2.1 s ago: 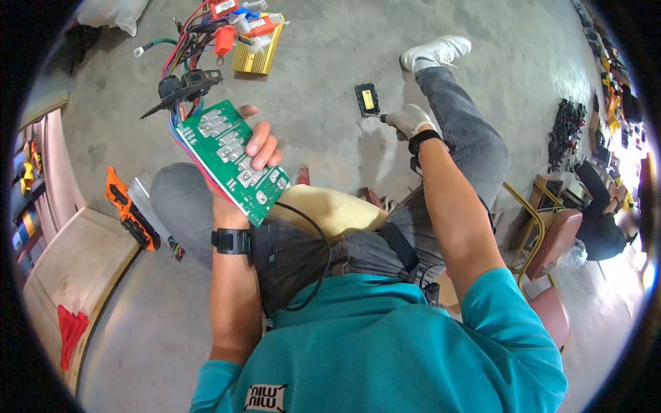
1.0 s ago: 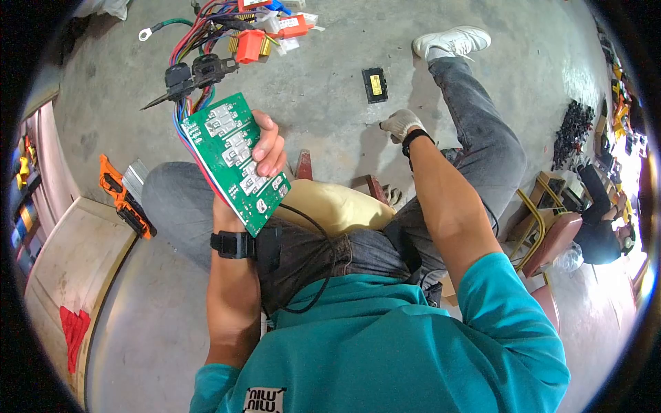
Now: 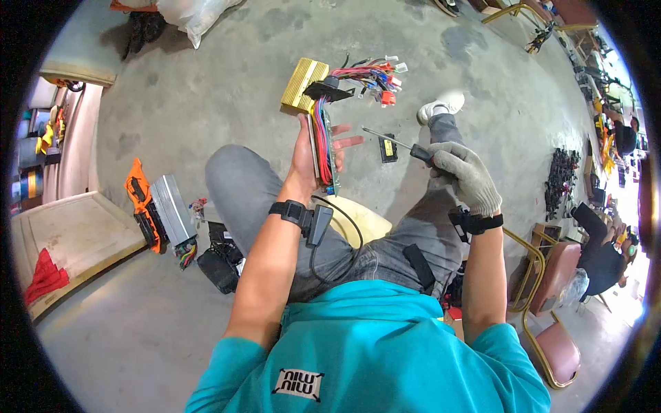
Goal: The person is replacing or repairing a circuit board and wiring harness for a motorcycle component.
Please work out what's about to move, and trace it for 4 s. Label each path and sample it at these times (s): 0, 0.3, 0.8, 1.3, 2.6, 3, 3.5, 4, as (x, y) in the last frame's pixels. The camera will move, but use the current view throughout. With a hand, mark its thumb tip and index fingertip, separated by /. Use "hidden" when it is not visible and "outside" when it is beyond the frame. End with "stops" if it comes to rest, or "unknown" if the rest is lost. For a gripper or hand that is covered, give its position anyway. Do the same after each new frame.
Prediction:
black and red screwdriver: (415, 151) (410, 167) (402, 164) (398, 162) stops
right hand: (438, 154)/(429, 155) (432, 171)/(422, 170) (424, 169)/(416, 162) (423, 168)/(413, 166) (414, 170)/(410, 164) (411, 176)/(412, 158) (413, 167)/(424, 151) (412, 168)/(422, 152)

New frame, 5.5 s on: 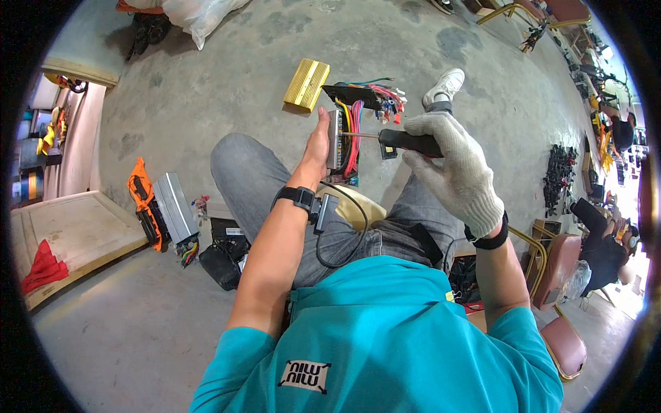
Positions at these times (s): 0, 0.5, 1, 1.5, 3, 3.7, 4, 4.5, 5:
right hand: (411, 154)/(412, 128) (407, 155)/(403, 134) (407, 154)/(407, 119) (407, 152)/(417, 110) (419, 159)/(413, 121) (420, 156)/(418, 117) (419, 149)/(422, 114) (411, 154)/(417, 119) (415, 158)/(409, 138)

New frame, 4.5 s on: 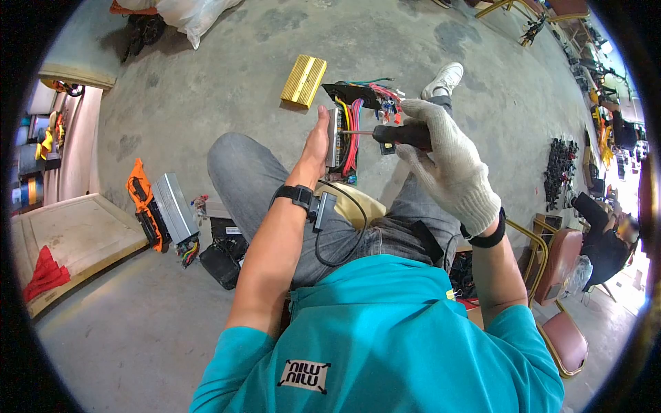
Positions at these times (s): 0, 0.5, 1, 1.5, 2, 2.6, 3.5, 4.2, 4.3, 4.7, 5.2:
black and red screwdriver: (388, 134) (389, 136) (392, 135) (392, 134) (393, 134) (393, 134) (394, 136) (394, 135) (395, 135) (438, 133) (397, 146)
right hand: (403, 148)/(408, 111) (407, 151)/(399, 131) (414, 147)/(410, 121) (416, 146)/(418, 123) (416, 148)/(407, 121) (406, 146)/(415, 119) (412, 148)/(418, 121) (413, 145)/(419, 120) (412, 144)/(419, 120) (456, 136)/(460, 115) (402, 141)/(406, 135)

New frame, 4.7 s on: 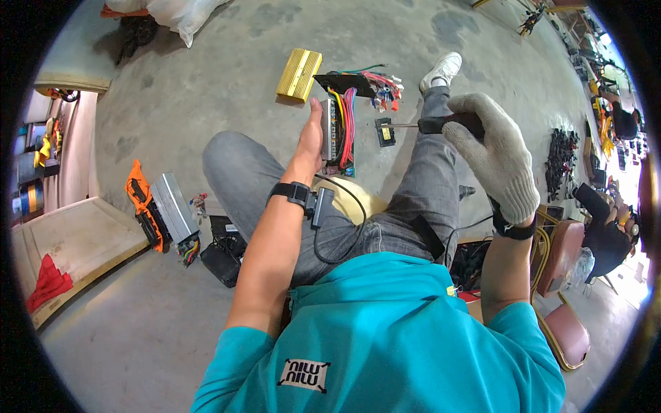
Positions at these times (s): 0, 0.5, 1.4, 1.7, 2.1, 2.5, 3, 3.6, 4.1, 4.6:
black and red screwdriver: (434, 125) (395, 139) (391, 157) (392, 158) (392, 153) (401, 120) (426, 138) (420, 143) stops
left hand: (312, 97)/(345, 111) (304, 99)/(337, 109) (309, 102)/(343, 122) (309, 103)/(344, 124) (312, 103)/(346, 124) (306, 102)/(345, 119) (314, 100)/(357, 123) stops
right hand: (453, 128)/(456, 106) (399, 134)/(404, 128) (387, 148)/(390, 147) (391, 148)/(393, 148) (392, 144)/(394, 143) (408, 116)/(408, 117) (455, 140)/(444, 135) (448, 145)/(438, 139) (450, 142)/(439, 139) (444, 146)/(439, 136)

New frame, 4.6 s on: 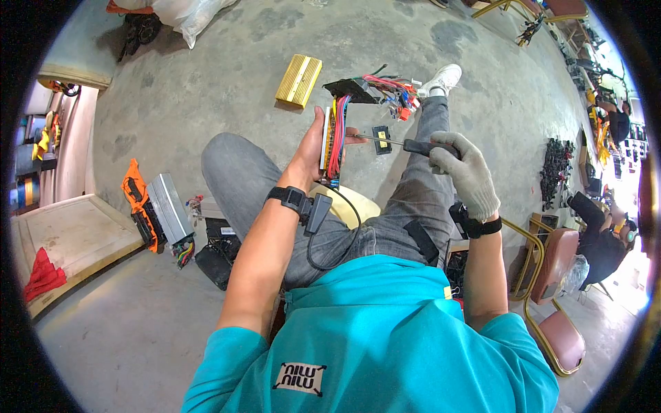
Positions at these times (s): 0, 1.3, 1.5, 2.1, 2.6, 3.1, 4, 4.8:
black and red screwdriver: (410, 146) (426, 146) (408, 146) (394, 147) stops
right hand: (435, 153)/(430, 143) (458, 167)/(460, 139) (433, 167)/(436, 134) (419, 167)/(416, 136) (416, 167)/(413, 135) (414, 162)/(412, 134) (416, 163)/(422, 124) (415, 159)/(421, 115)

